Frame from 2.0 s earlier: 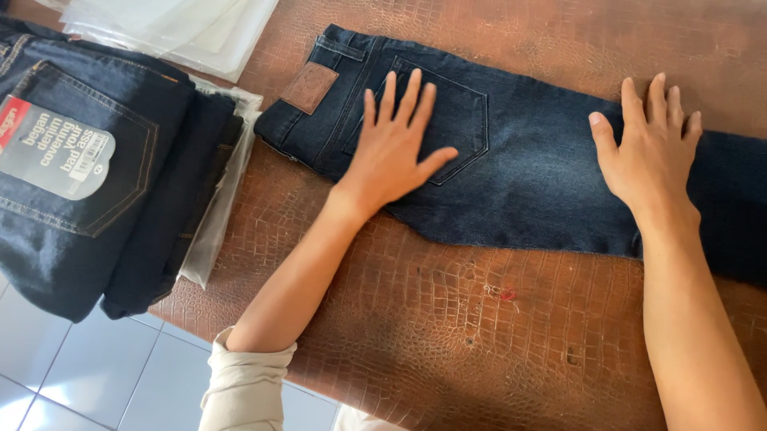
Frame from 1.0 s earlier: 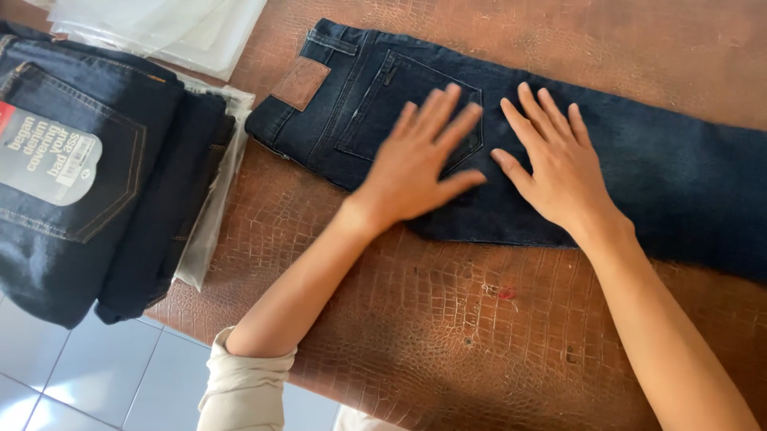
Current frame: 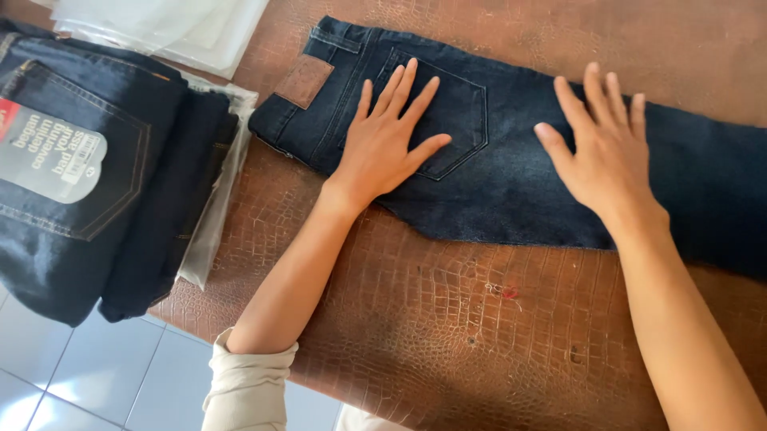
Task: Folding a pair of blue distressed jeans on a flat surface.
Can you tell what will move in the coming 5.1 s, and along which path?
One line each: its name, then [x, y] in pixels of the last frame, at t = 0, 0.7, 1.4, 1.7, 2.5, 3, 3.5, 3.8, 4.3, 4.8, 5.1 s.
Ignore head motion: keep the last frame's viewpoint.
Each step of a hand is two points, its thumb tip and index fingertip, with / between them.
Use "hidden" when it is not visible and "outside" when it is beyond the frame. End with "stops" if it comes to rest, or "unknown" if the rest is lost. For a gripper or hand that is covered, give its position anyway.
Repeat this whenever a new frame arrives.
left hand: [449, 137]/[438, 78] [481, 169]/[480, 102] [471, 162]/[452, 95] [492, 183]/[496, 117] [490, 183]/[492, 121] [488, 183]/[491, 122] [489, 183]/[492, 121] [489, 183]/[492, 121] [464, 152]/[444, 83] [449, 137]/[417, 74] [446, 131]/[406, 70]
right hand: [541, 124]/[560, 76] [548, 121]/[563, 76] [563, 120]/[587, 75] [515, 150]/[520, 97] [513, 150]/[517, 99] [511, 150]/[516, 99] [511, 150]/[517, 99] [511, 150]/[516, 100] [539, 125]/[563, 76] [545, 131]/[574, 77] [560, 116]/[591, 74]

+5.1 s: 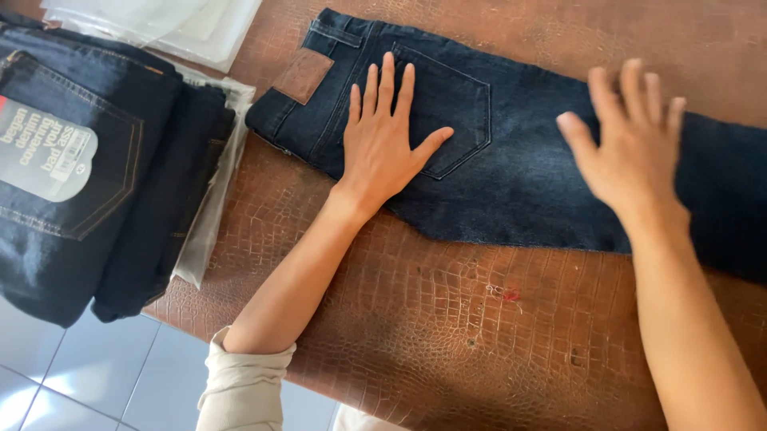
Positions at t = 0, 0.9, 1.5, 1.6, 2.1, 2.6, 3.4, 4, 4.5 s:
left hand: [449, 127]/[408, 64] [489, 176]/[484, 105] [488, 175]/[486, 105] [490, 176]/[488, 105] [456, 136]/[428, 69] [496, 182]/[488, 105] [490, 188]/[483, 102] [487, 194]/[485, 120] [473, 169]/[455, 95]
right hand: [566, 112]/[599, 68] [548, 128]/[564, 78] [575, 119]/[613, 67] [527, 149]/[545, 82] [561, 113]/[586, 67] [515, 149]/[526, 93] [518, 147]/[530, 92] [509, 158]/[522, 104] [531, 140]/[551, 90]

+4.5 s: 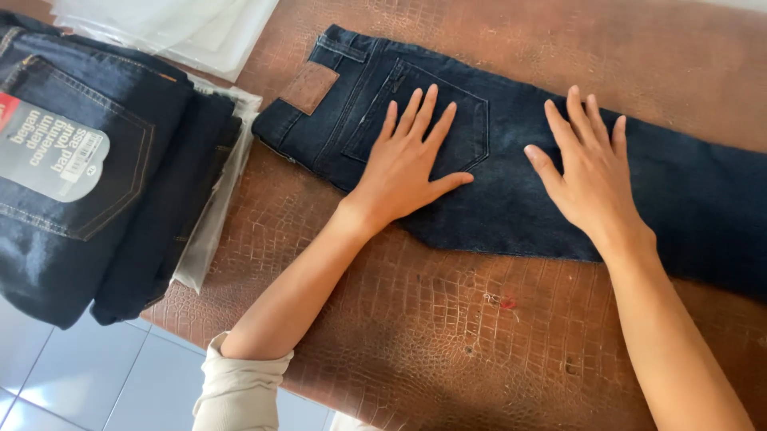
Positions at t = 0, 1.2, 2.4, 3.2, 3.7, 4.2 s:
left hand: [473, 177]/[457, 105] [482, 181]/[478, 118] [452, 144]/[438, 88] [463, 150]/[446, 96] [499, 211]/[505, 143] [454, 147]/[437, 90]
right hand: [530, 150]/[549, 103] [516, 165]/[526, 112] [548, 138]/[563, 96] [480, 181]/[495, 119] [570, 129]/[592, 87] [468, 192]/[471, 128]

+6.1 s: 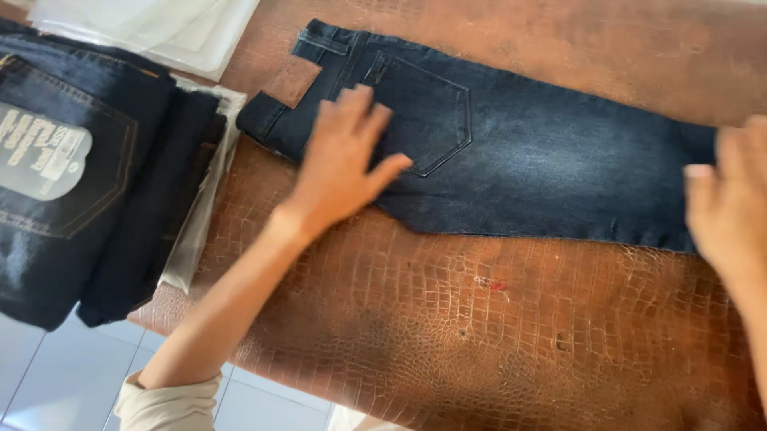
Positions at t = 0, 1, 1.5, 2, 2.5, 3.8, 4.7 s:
dark blue faded jeans: [509, 156] [509, 156] [509, 156] [509, 156] [509, 156] [527, 152] [527, 147]
left hand: [412, 161]/[390, 106] [492, 240]/[505, 176] [493, 239]/[508, 177] [493, 237]/[508, 176] [498, 226]/[508, 212] [501, 222]/[500, 216] [500, 212]/[496, 210]

